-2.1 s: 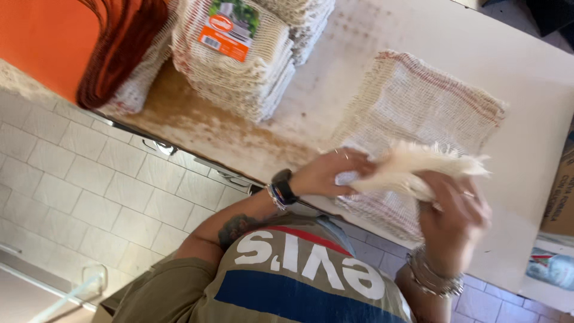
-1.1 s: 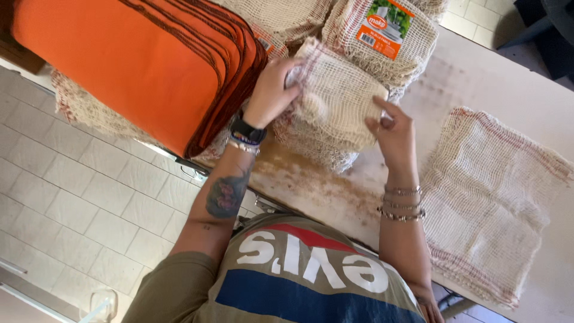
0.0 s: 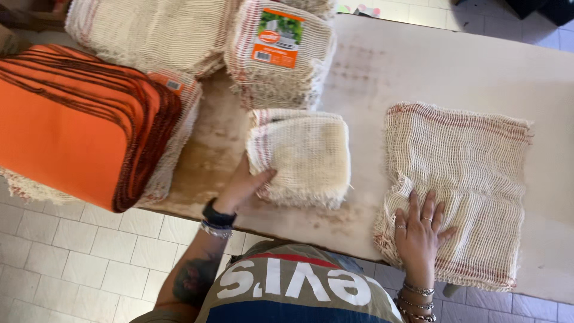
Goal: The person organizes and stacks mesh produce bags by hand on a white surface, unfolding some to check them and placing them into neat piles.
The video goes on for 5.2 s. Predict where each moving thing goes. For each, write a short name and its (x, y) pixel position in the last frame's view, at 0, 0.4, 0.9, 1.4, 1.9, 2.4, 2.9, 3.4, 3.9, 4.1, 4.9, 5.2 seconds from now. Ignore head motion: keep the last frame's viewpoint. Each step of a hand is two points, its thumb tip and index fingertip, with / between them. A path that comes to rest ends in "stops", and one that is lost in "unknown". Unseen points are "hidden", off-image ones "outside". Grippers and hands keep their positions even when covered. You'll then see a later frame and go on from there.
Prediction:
folded cream mesh cloth: (300, 151) (419, 122) outside outside outside outside (403, 26) hidden hidden hidden hidden hidden
stack of folded cream mesh cloths: (300, 163) (404, 139) (390, 23) (399, 15) (385, 20) (381, 15) (373, 51) stops
mesh cloth with orange label: (456, 193) (456, 193) (456, 193) (456, 193) (456, 193) (456, 193) (456, 193) (505, 200) (488, 207) (499, 210) (477, 196) (467, 193)
left hand: (279, 169)/(255, 143) (372, 120)/(351, 111) (363, 22)/(344, 21) (400, 43)/(418, 20) (386, 39)/(397, 29) (387, 48)/(392, 41) (410, 163)/(420, 153) (373, 229)/(385, 211) (370, 242)/(373, 240) (384, 251)/(386, 244) (409, 150)/(409, 144) (403, 148)/(410, 137)
right hand: (400, 209)/(416, 189) (426, 218)/(446, 200) (426, 221)/(448, 204) (426, 222)/(449, 204) (386, 114)/(385, 98) (362, 94)/(365, 75) (535, 271)/(530, 263) (491, 274)/(491, 264) (496, 292)/(506, 291) (528, 292)/(537, 290) (529, 193)/(536, 189) (513, 182)/(525, 169)

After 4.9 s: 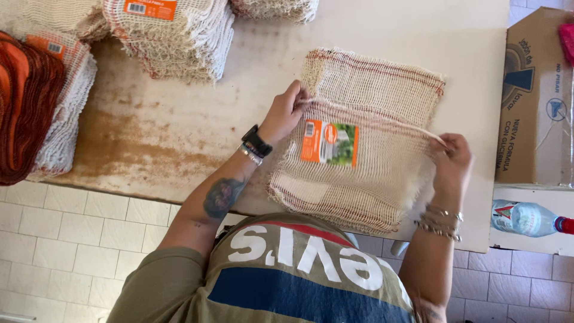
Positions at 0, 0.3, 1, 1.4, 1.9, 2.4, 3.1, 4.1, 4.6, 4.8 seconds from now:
mesh cloth with orange label: (363, 148) (362, 150) (364, 154) (363, 141) (338, 149) (341, 145) (370, 150) (377, 153) (343, 141) (316, 139)
left hand: (310, 107)/(306, 101) (313, 108)/(320, 96) (330, 116)/(329, 107) (321, 98)/(313, 88) (262, 155)/(264, 148) (270, 153)/(255, 148) (343, 164)/(361, 113) (355, 177)/(359, 136) (303, 133)/(299, 114) (284, 138)/(264, 111)
right hand: (431, 145)/(437, 141) (420, 136)/(430, 122) (419, 139)/(420, 121) (444, 124)/(437, 115) (390, 198)/(390, 193) (364, 148)/(383, 125) (375, 176)/(379, 154) (400, 151)/(418, 136) (386, 151)/(388, 157) (362, 162)/(366, 161)

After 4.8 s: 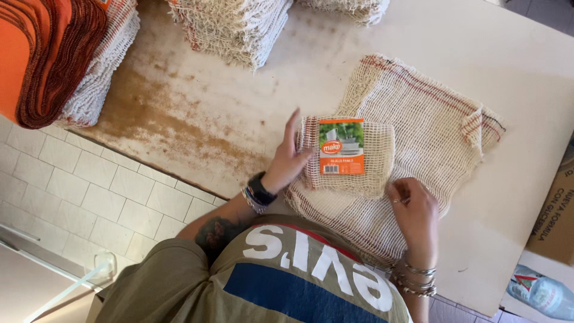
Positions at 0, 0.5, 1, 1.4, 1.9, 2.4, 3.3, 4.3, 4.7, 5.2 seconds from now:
mesh cloth with orange label: (348, 157) (339, 84) (324, 45) (316, 48) stops
mesh cloth with purple and orange label: hidden (398, 162) (398, 162) (398, 162) (398, 162) (400, 165) (428, 164) (378, 171) (376, 173) (438, 158)
left hand: (314, 147)/(300, 111) (312, 65)/(332, 34) (335, 78)/(319, 41) (311, 197)/(320, 186) (297, 208)/(300, 197) (326, 201)/(317, 187) (339, 154)/(339, 150) (358, 128)/(358, 109) (355, 137)/(355, 122) (377, 116)/(385, 101)
right hand: (388, 189)/(393, 189) (394, 186)/(406, 175) (396, 192)/(407, 178) (415, 212)/(418, 192) (479, 193)/(488, 184) (356, 241)/(367, 235) (533, 277)/(549, 297) (446, 188)/(455, 181) (449, 194)/(460, 194) (533, 237)/(558, 253)

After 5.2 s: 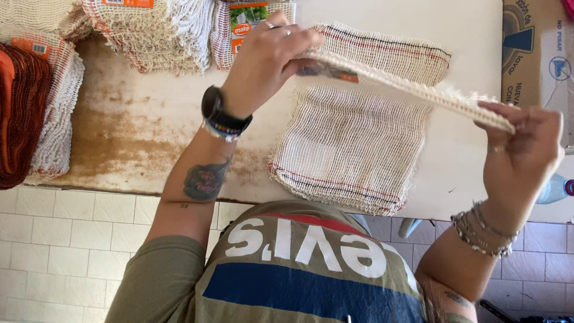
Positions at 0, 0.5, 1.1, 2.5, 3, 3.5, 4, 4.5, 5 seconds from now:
mesh cloth with purple and orange label: (395, 94) (362, 137) (344, 134) (352, 105) (322, 133) (286, 142) (255, 45) (261, 25) (253, 36)
left hand: (318, 63)/(318, 43) (306, 172)/(302, 168) (336, 106)/(333, 79) (299, 118)/(297, 114) (289, 130)/(286, 119) (238, 131)/(276, 122) (215, 64)/(189, 35) (233, 32)/(231, 13) (284, 151)/(284, 143)
right hand: (486, 118)/(509, 121) (428, 182)/(434, 183) (318, 174)/(312, 167) (381, 161)/(377, 161) (345, 150)/(342, 133) (305, 131)/(311, 117) (293, 41)/(291, 4) (278, 44)/outside (365, 167)/(363, 165)

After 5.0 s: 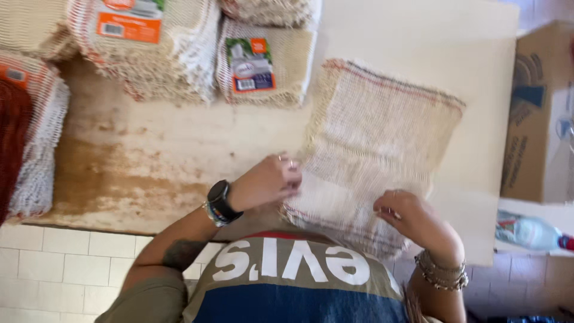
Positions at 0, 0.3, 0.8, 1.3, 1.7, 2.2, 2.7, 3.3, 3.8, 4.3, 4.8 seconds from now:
mesh cloth with purple and orange label: (372, 153) (373, 148) (381, 146) (384, 154) (373, 190) (366, 155) (360, 155) (365, 162) (389, 147) (355, 174) (352, 165)
left hand: (294, 189)/(295, 180) (296, 214)/(296, 206) (333, 191)/(328, 187) (352, 191)/(355, 182) (310, 243)/(313, 238) (335, 116)/(330, 117) (333, 115)/(334, 105) (351, 136)/(353, 133) (345, 138)/(350, 137) (296, 221)/(289, 210) (286, 187)/(296, 174)
right hand: (379, 214)/(376, 211) (389, 251)/(393, 240) (399, 241)/(403, 237) (452, 222)/(451, 221) (466, 287)/(470, 286) (456, 165)/(456, 159) (438, 149)/(440, 141) (442, 159)/(441, 142) (492, 164)/(489, 165) (421, 242)/(420, 239) (379, 211)/(372, 203)

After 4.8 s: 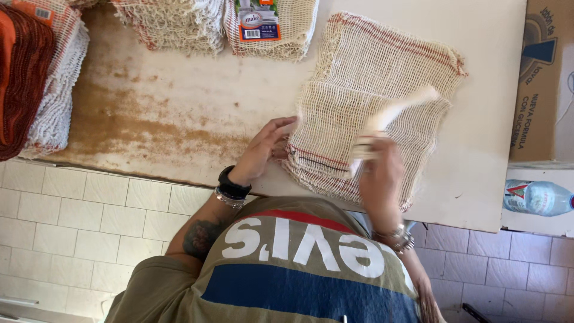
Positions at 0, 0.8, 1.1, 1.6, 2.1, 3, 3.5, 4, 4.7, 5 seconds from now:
mesh cloth with purple and orange label: (354, 130) (324, 121) (360, 154) (356, 167) (354, 164) (322, 84) outside (280, 15) (270, 17) (270, 17)
left hand: (283, 128)/(295, 121) (298, 122)/(303, 118) (318, 141)/(315, 112) (325, 141)/(324, 136) (328, 133)/(323, 122) (275, 96)/(283, 91) (228, 30)/outside (267, 7)/outside (314, 71)/(313, 40) (337, 175)/(336, 160)
right hand: (376, 157)/(368, 146) (324, 154)/(324, 136) (402, 137)/(408, 132) (391, 149)/(393, 140) (392, 147)/(389, 136) (342, 103)/(371, 53) (296, 37)/outside (304, 46)/(307, 17) (386, 200)/(396, 184) (385, 202)/(392, 196)

